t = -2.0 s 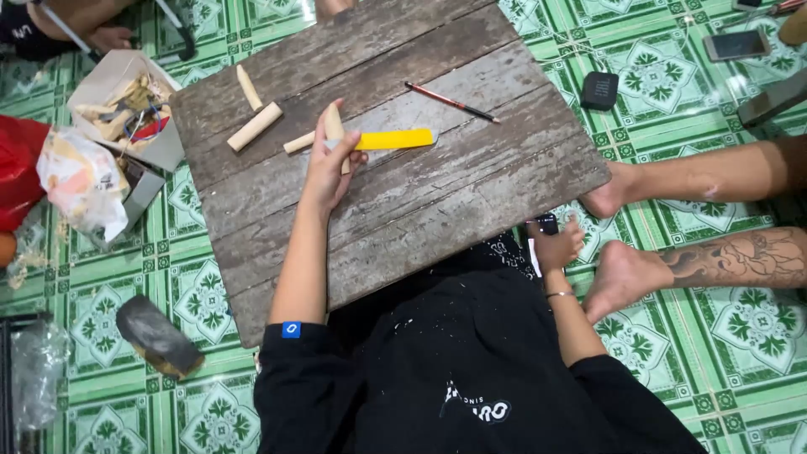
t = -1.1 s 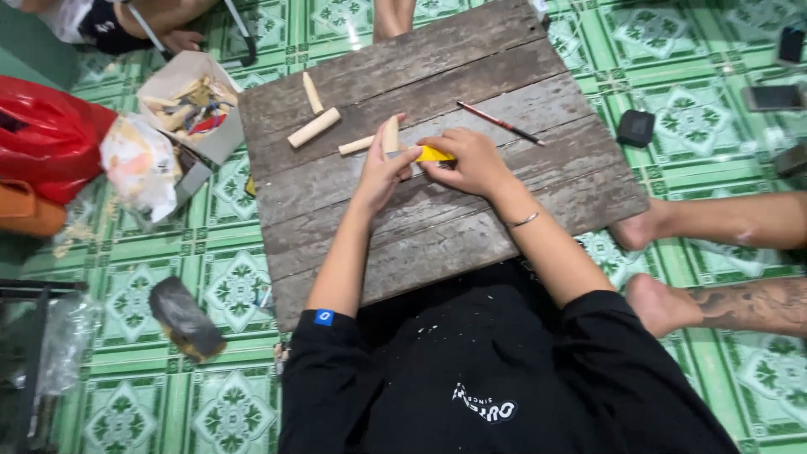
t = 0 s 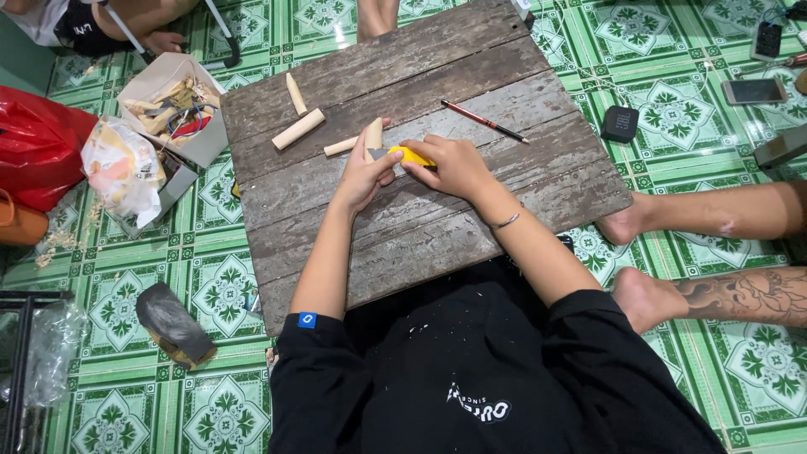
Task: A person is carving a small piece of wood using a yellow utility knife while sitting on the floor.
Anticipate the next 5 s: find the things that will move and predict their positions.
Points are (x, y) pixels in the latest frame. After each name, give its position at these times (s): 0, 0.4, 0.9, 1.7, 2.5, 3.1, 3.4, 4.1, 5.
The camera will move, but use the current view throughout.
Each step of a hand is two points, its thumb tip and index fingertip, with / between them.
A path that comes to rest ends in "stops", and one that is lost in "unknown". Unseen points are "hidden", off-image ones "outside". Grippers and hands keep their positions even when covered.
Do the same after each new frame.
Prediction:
yellow utility knife: (415, 156) (421, 149) (421, 155) (419, 154) (396, 155) (399, 153) (407, 157) (416, 154) (415, 153)
left hand: (405, 154)/(389, 118) (407, 148)/(387, 115) (413, 155)/(392, 115) (408, 149)/(391, 115) (392, 146)/(376, 112) (403, 149)/(389, 112) (413, 156)/(396, 119) (419, 153)/(405, 119) (422, 154)/(403, 115)
right hand: (405, 166)/(402, 148) (409, 156)/(409, 140) (412, 167)/(411, 152) (411, 165)/(409, 147) (391, 165)/(396, 147) (408, 152)/(404, 158) (411, 140)/(426, 169) (424, 134)/(437, 166) (421, 135)/(436, 167)

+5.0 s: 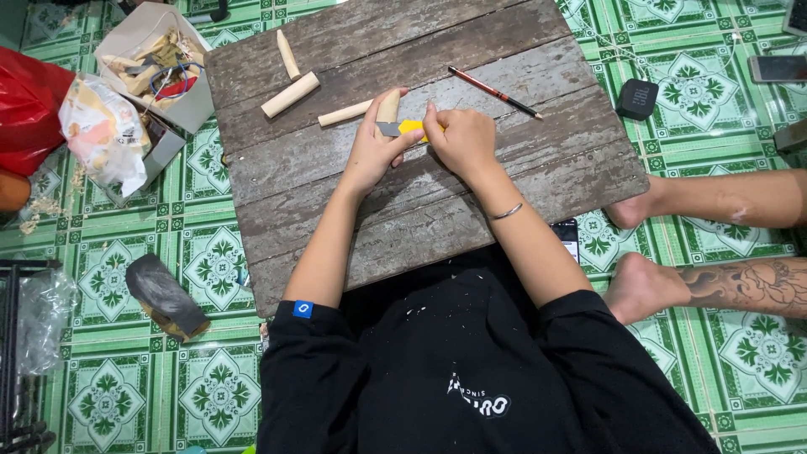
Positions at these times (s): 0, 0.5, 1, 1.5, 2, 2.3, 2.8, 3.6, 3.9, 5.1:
partly carved wooden piece: (387, 119) (385, 116) (382, 116) (387, 116) (384, 115) (385, 116) (386, 116) (389, 116) (404, 106) (389, 111)
left hand: (426, 130)/(406, 84) (426, 125)/(403, 79) (423, 115)/(397, 79) (423, 133)/(395, 78) (420, 120)/(398, 81) (422, 133)/(387, 80) (424, 129)/(400, 75) (426, 135)/(389, 81) (440, 128)/(410, 76) (424, 126)/(395, 83)
right hand: (426, 108)/(441, 144) (425, 106)/(437, 141) (424, 100)/(436, 138) (428, 111)/(441, 147) (428, 103)/(441, 141) (422, 109)/(441, 145) (425, 108)/(440, 145) (424, 111)/(439, 142) (441, 106)/(447, 133) (425, 109)/(430, 132)

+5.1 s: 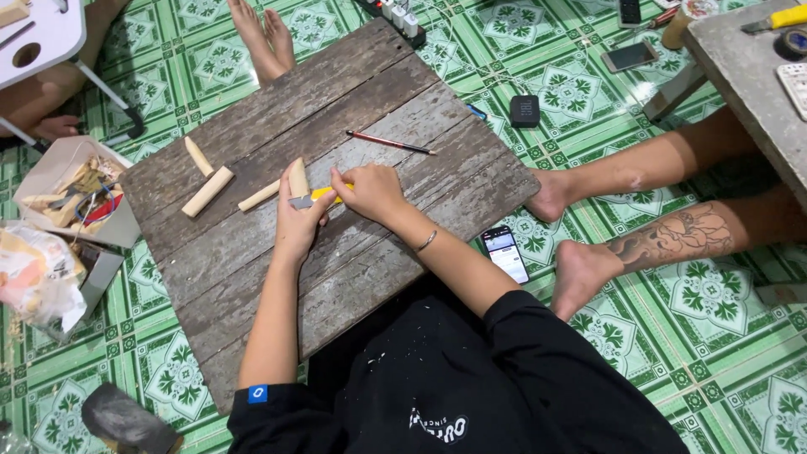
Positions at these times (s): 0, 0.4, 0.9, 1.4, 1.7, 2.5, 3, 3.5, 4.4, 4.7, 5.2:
right hand: (330, 177)/(343, 194) (329, 177)/(343, 195) (329, 175)/(344, 192) (331, 173)/(351, 196) (334, 169)/(354, 194) (333, 176)/(361, 198) (339, 168)/(361, 196) (331, 175)/(360, 198) (332, 174)/(362, 198) (339, 168)/(363, 194) (342, 165)/(363, 192)

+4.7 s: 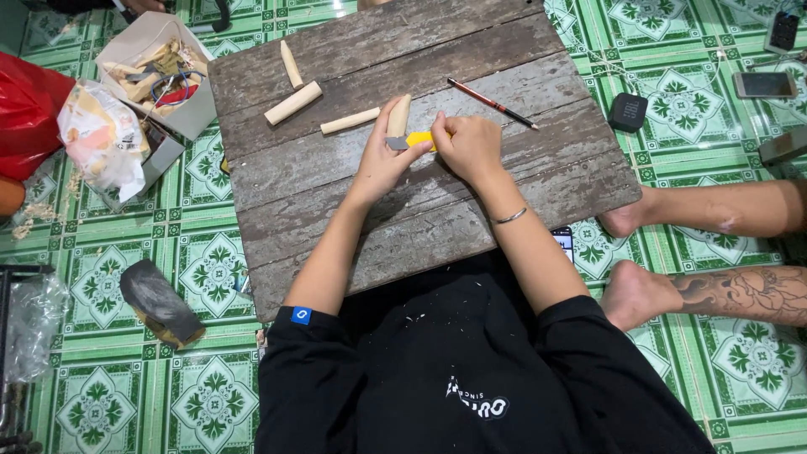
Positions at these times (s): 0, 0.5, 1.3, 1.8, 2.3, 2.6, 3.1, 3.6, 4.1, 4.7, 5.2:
partly carved wooden piece: (397, 125) (394, 122) (391, 120) (396, 123) (393, 122) (385, 120) (377, 123) (381, 131) (386, 128) stops
left hand: (433, 143)/(405, 93) (430, 136)/(396, 92) (430, 121)/(395, 92) (429, 140)/(402, 91) (430, 136)/(400, 94) (420, 128)/(384, 91) (411, 140)/(383, 92) (415, 143)/(389, 102) (422, 137)/(396, 100) stops
right hand: (436, 115)/(450, 149) (439, 112)/(449, 148) (439, 106)/(443, 143) (442, 110)/(452, 147) (441, 110)/(452, 146) (431, 105)/(443, 141) (414, 110)/(435, 143) (423, 108)/(440, 144) (430, 109)/(445, 141) (433, 108)/(448, 141) (439, 105)/(449, 139)

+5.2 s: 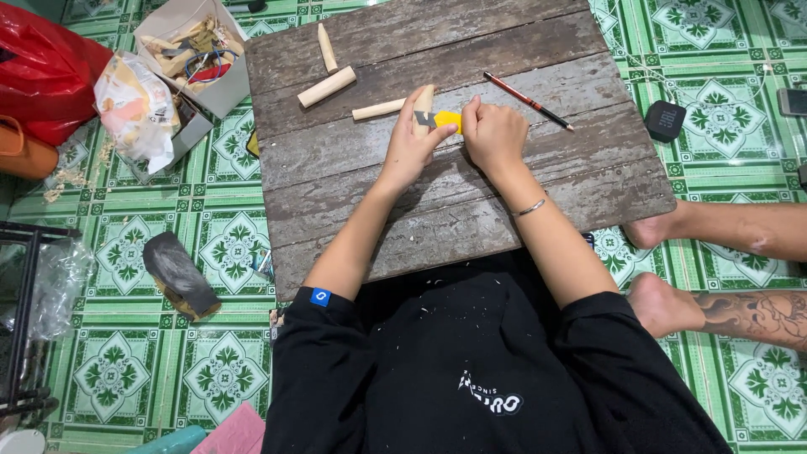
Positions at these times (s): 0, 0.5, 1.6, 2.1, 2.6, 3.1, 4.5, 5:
left hand: (460, 129)/(434, 88) (456, 130)/(428, 81) (460, 125)/(434, 86) (459, 128)/(440, 87) (464, 127)/(440, 91) (459, 119)/(433, 89) (438, 122)/(429, 85) (437, 117)/(426, 79)
right hand: (474, 99)/(480, 135) (466, 103)/(476, 136) (474, 100)/(478, 136) (468, 101)/(482, 138) (471, 100)/(480, 136) (476, 96)/(480, 133) (439, 136)/(439, 117) (441, 130)/(440, 110)

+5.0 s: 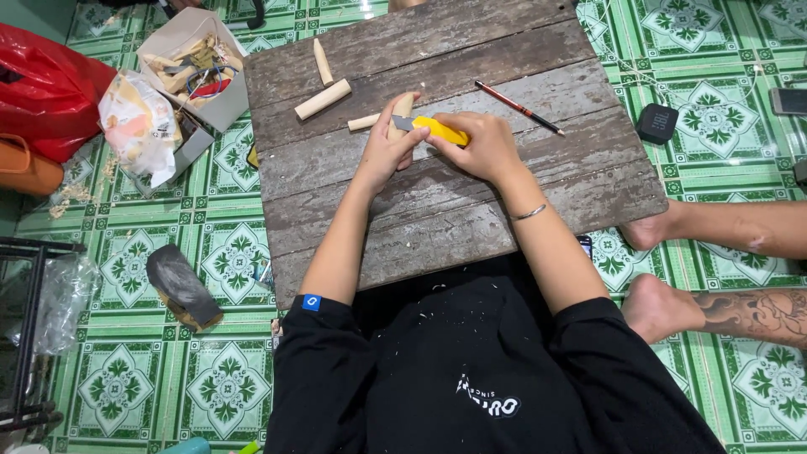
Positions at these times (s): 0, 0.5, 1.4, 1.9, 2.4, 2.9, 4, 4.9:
left hand: (429, 126)/(418, 89) (431, 125)/(417, 88) (424, 114)/(412, 98) (389, 111)/(405, 97) (429, 124)/(411, 91) stops

